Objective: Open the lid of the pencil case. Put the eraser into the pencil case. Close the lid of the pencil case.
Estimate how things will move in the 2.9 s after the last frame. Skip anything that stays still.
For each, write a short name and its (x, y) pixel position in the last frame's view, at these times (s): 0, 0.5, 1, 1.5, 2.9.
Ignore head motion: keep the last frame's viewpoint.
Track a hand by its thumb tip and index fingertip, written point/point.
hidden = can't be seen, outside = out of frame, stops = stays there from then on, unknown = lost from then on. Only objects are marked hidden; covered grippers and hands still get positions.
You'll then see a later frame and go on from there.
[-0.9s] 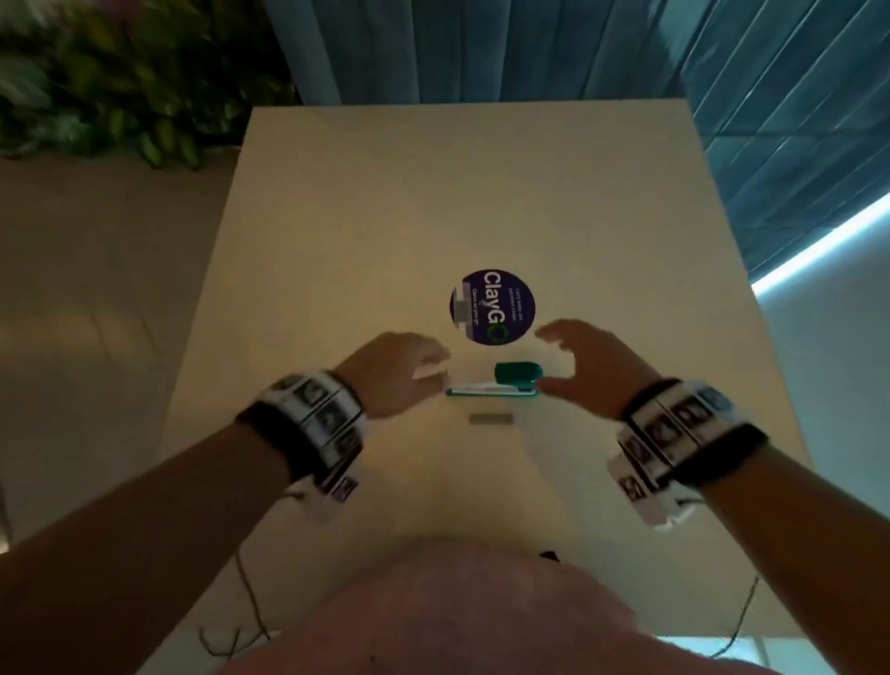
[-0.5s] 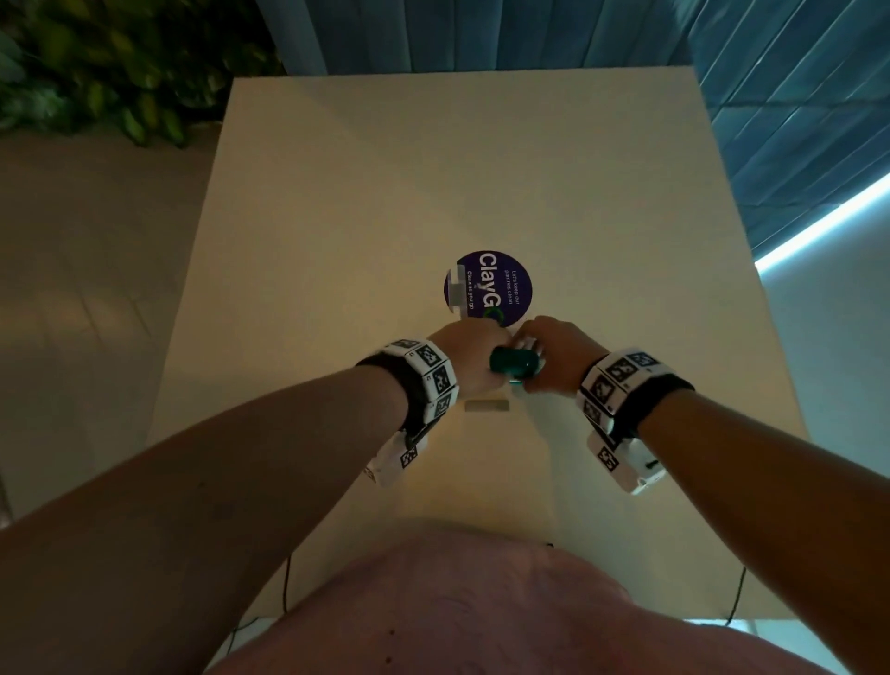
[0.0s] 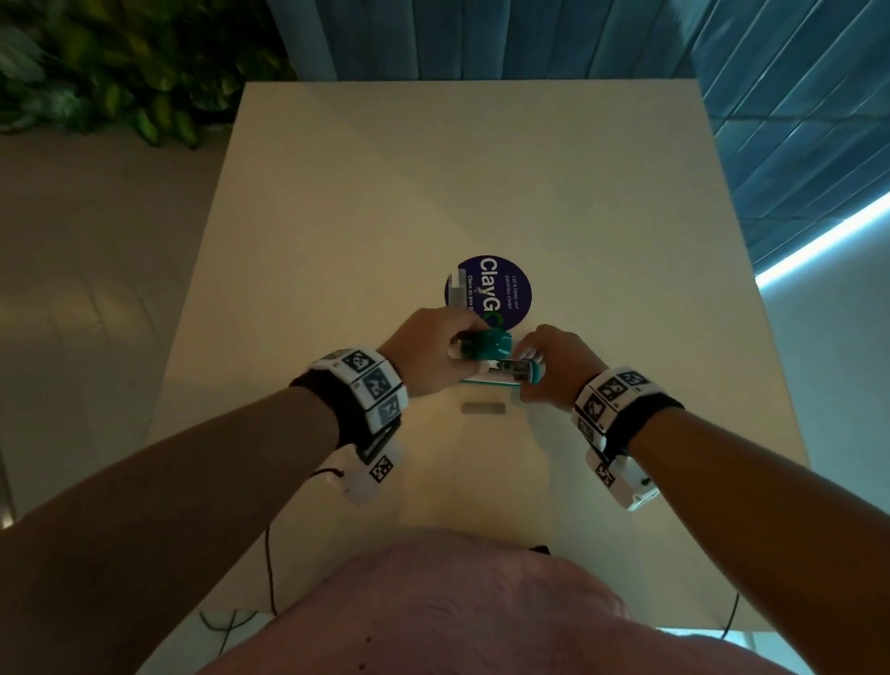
teal and white stapler-like hinged case: (498, 369) (480, 371) (476, 370) (475, 371) (492, 370)
small gray strip: (484, 408) (484, 408) (484, 408) (501, 369) hidden
left hand: (485, 371)/(487, 339) (388, 383)/(387, 365) (383, 388)/(383, 360) (381, 387)/(384, 363) (463, 370)/(466, 334)
right hand: (519, 395)/(518, 358) (519, 397)/(516, 363) (478, 420)/(469, 394) (494, 368)/(493, 367) (520, 389)/(517, 365)

